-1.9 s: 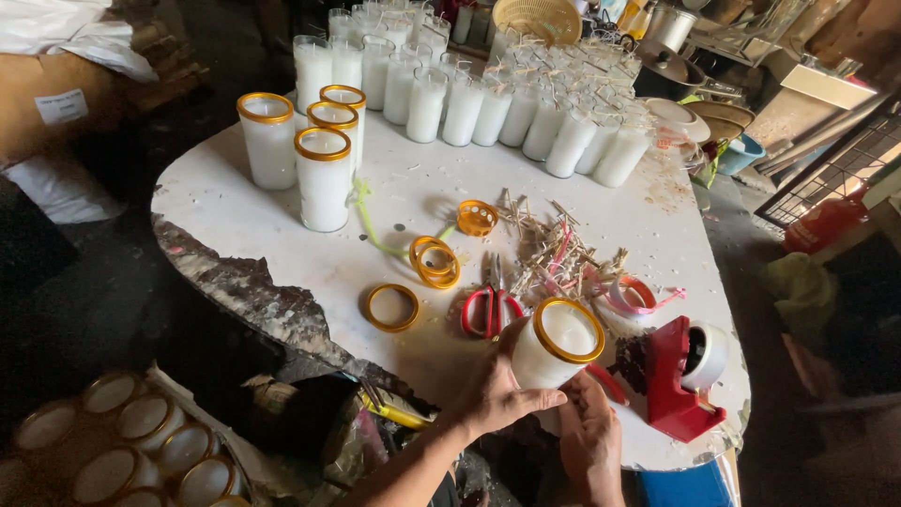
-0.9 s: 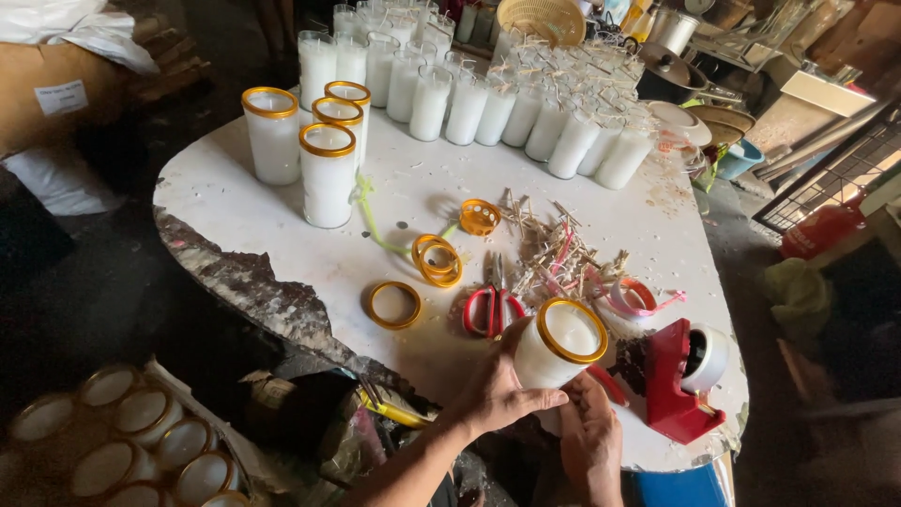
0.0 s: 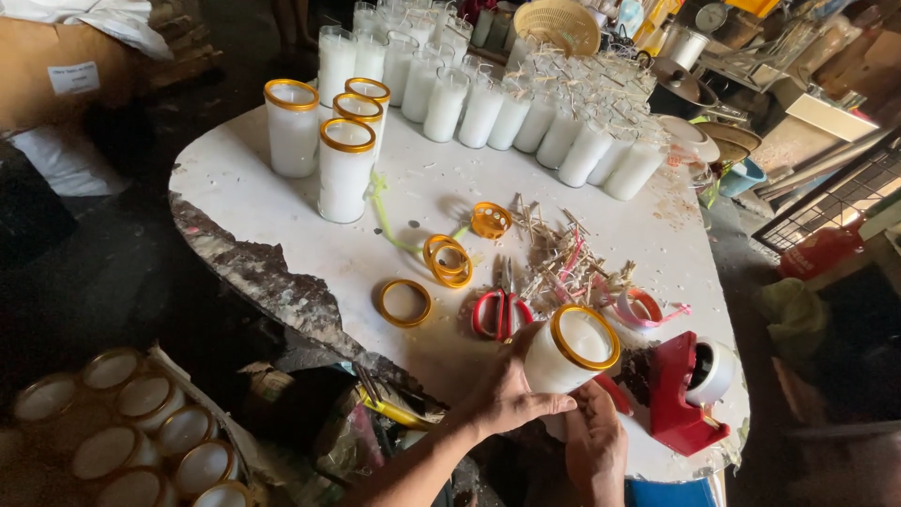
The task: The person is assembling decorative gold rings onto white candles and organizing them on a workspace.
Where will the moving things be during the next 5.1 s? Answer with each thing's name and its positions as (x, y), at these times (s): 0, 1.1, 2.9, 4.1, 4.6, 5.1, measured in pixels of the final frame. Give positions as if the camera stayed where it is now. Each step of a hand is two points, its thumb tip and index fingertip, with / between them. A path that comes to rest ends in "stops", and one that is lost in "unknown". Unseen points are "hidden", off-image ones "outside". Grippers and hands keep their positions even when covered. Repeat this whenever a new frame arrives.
white glass candle with gold rim: (572, 351) (597, 357) (597, 357) (597, 357) (597, 357) (609, 351)
left hand: (573, 408)/(562, 327) outside/(685, 500) (710, 434)/(707, 455) (553, 335)/(558, 330) (556, 303)/(552, 289) (625, 380)/(585, 306)
right hand: (566, 405)/(567, 379) (736, 426)/(741, 412) outside (685, 450)/(695, 444) (678, 458)/(688, 450) (671, 474)/(680, 483)

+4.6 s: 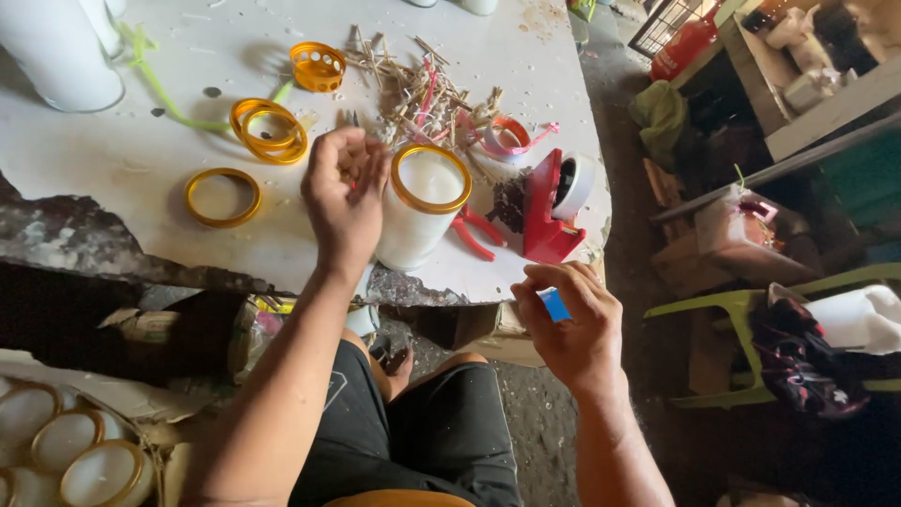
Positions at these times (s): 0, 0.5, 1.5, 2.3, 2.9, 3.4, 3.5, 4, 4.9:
white glass candle with gold rim: (422, 204) (434, 194) (419, 213) (418, 209) (192, 172) outside outside outside outside
left hand: (376, 153)/(363, 136) (465, 220)/(405, 148) (409, 247)/(374, 154) (433, 211)/(417, 159) (264, 200)/(158, 154) outside outside (77, 90)/outside (64, 76)/outside
right hand: (518, 284)/(523, 274) (511, 301)/(517, 308) (468, 190)/(465, 170) (460, 175)/(447, 165) (430, 211)/(420, 205) (421, 217)/(413, 207) (421, 218)/(412, 208) (417, 222)/(410, 209) (288, 249)/(288, 212)

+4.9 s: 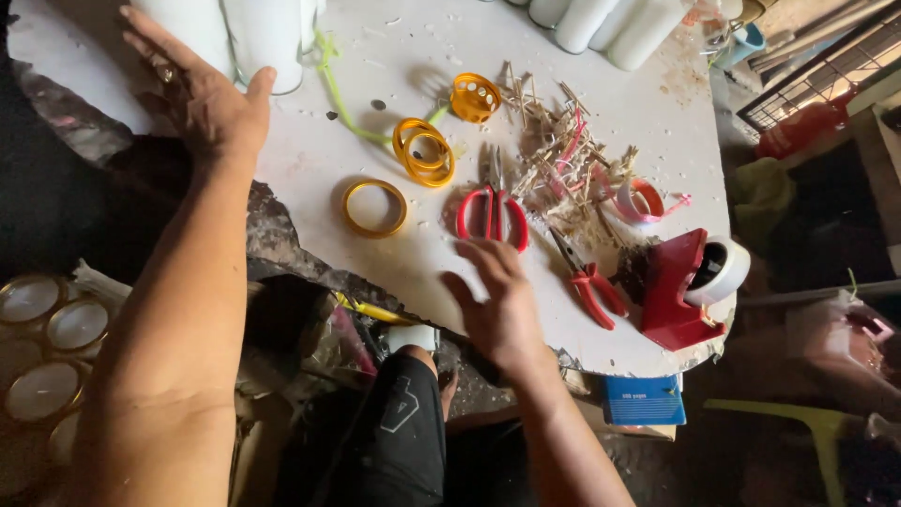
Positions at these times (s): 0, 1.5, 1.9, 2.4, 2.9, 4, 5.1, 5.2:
plain white glass candle: hidden hidden outside outside outside (463, 239) (484, 291) (500, 322)
gold ring: (374, 207) (374, 207) (374, 207) (374, 207) (374, 207) (374, 207) (629, 271) (640, 285)
left hand: (270, 69)/(127, 24) (330, 87)/(251, 12) outside outside outside (477, 304)/(446, 210) (486, 336)/(474, 270) (487, 352)/(491, 306)
right hand: (442, 275)/(453, 240) (492, 184)/(495, 170) (478, 192)/(491, 194) (482, 184)/(492, 187) (491, 194)/(499, 201) (547, 225)/(544, 222) (593, 296)/(594, 288) (604, 309)/(607, 299)

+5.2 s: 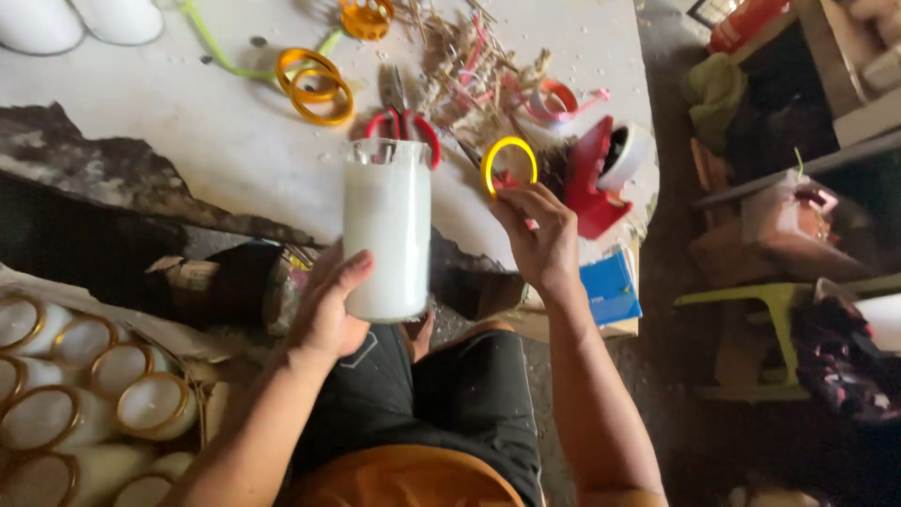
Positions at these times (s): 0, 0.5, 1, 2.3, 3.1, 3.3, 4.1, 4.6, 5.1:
plain white glass candle: (387, 231) (414, 266) (407, 268) (424, 233) (433, 229) (430, 224) (442, 224) (440, 196) (484, 190)
gold ring: (508, 168) (433, 241) (501, 142) (526, 174) (464, 215) (549, 170) (480, 184) (571, 165) (561, 124)
left hand: (371, 258)/(379, 218) (399, 274)/(415, 276) (403, 285)/(406, 281) (437, 288)/(380, 235) (435, 266)/(387, 214) (438, 270)/(384, 210) (436, 275)/(396, 219) (458, 241)/(391, 147) (501, 221)/(454, 129)
right hand: (492, 203)/(494, 194) (445, 272)/(442, 274) (485, 208)/(480, 206) (507, 203)/(501, 190) (462, 249)/(445, 243) (532, 201)/(513, 191) (494, 228)/(471, 215) (544, 196)/(538, 182) (545, 171)/(527, 163)

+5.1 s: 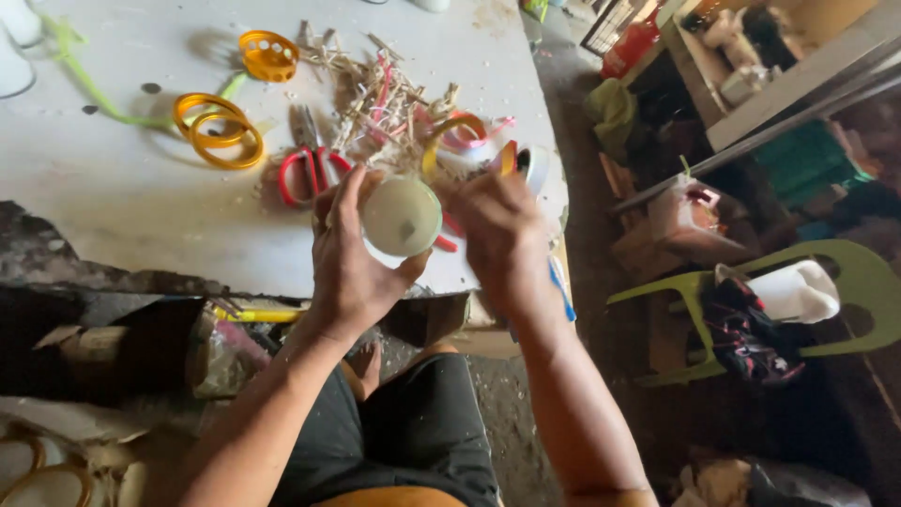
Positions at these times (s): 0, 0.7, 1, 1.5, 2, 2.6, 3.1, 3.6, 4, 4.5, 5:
plain white glass candle: (401, 215) (403, 198) (401, 190) (395, 201) (361, 249) (351, 261) (352, 256) (354, 260) (362, 265) (363, 275) (338, 302)
gold ring: (462, 149) (407, 203) (436, 130) (443, 154) (427, 179) (414, 185) (334, 254) (450, 178) (397, 214) (433, 190) (432, 220)
left hand: (422, 243)/(361, 161) (426, 224)/(349, 144) (428, 217)/(334, 128) (419, 239)/(337, 144) (369, 293)/(320, 224) (339, 307)/(306, 262) (339, 304)/(302, 259) (362, 312)/(308, 252) (361, 315)/(307, 250) (358, 329)/(327, 280) (349, 357)/(287, 307)
right hand: (454, 194)/(437, 187) (414, 243)/(409, 252) (441, 181)/(433, 188) (457, 183)/(448, 190) (417, 221)/(403, 208) (403, 226)/(406, 234) (357, 274)/(365, 285) (413, 226)/(402, 230) (383, 268)/(386, 273) (422, 233)/(416, 236) (398, 279)/(402, 281)

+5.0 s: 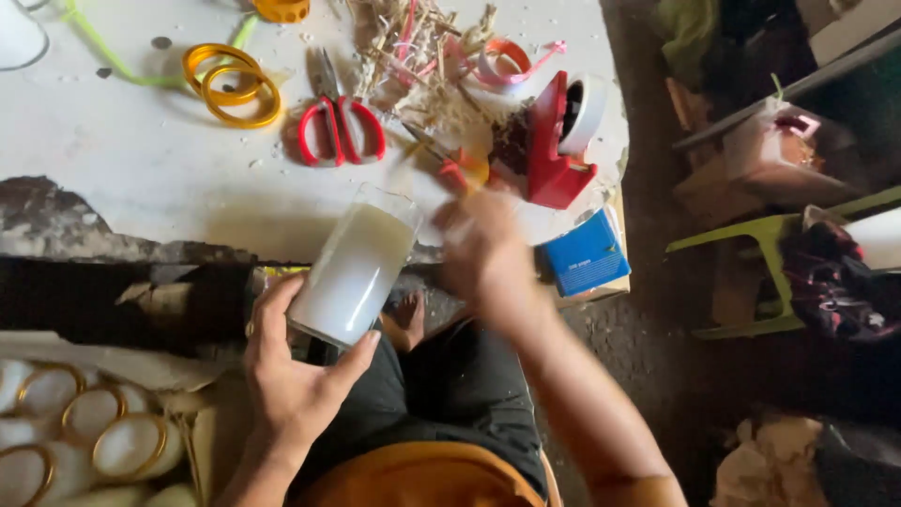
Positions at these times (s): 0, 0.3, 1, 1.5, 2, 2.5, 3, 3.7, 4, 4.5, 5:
plain white glass candle: (355, 268) (340, 272) (338, 281) (343, 279) (322, 265) (313, 268) (296, 279) (378, 179) (385, 172) (368, 179) (375, 181)
gold ring: (453, 172) (453, 163) (421, 151) (361, 202) (411, 162) (317, 251) (381, 193) (440, 153) (450, 142) (373, 143) (378, 145)
left hand: (370, 325)/(300, 275) (321, 331)/(298, 281) (307, 329)/(314, 292) (298, 307)/(301, 288) (282, 285)/(315, 259) (264, 293)/(309, 266) (243, 294)/(307, 262) (409, 239)/(358, 141) (415, 235)/(343, 122) (411, 210)/(333, 86) (408, 209)/(357, 119)
right hand: (417, 242)/(422, 243) (442, 219)/(431, 223) (430, 215)/(421, 206) (391, 261)/(379, 236) (388, 231)/(392, 234) (345, 292)/(350, 295) (388, 246)/(382, 248) (436, 186)/(431, 180) (451, 177)/(442, 173) (388, 184)/(380, 177) (396, 189)/(396, 167)

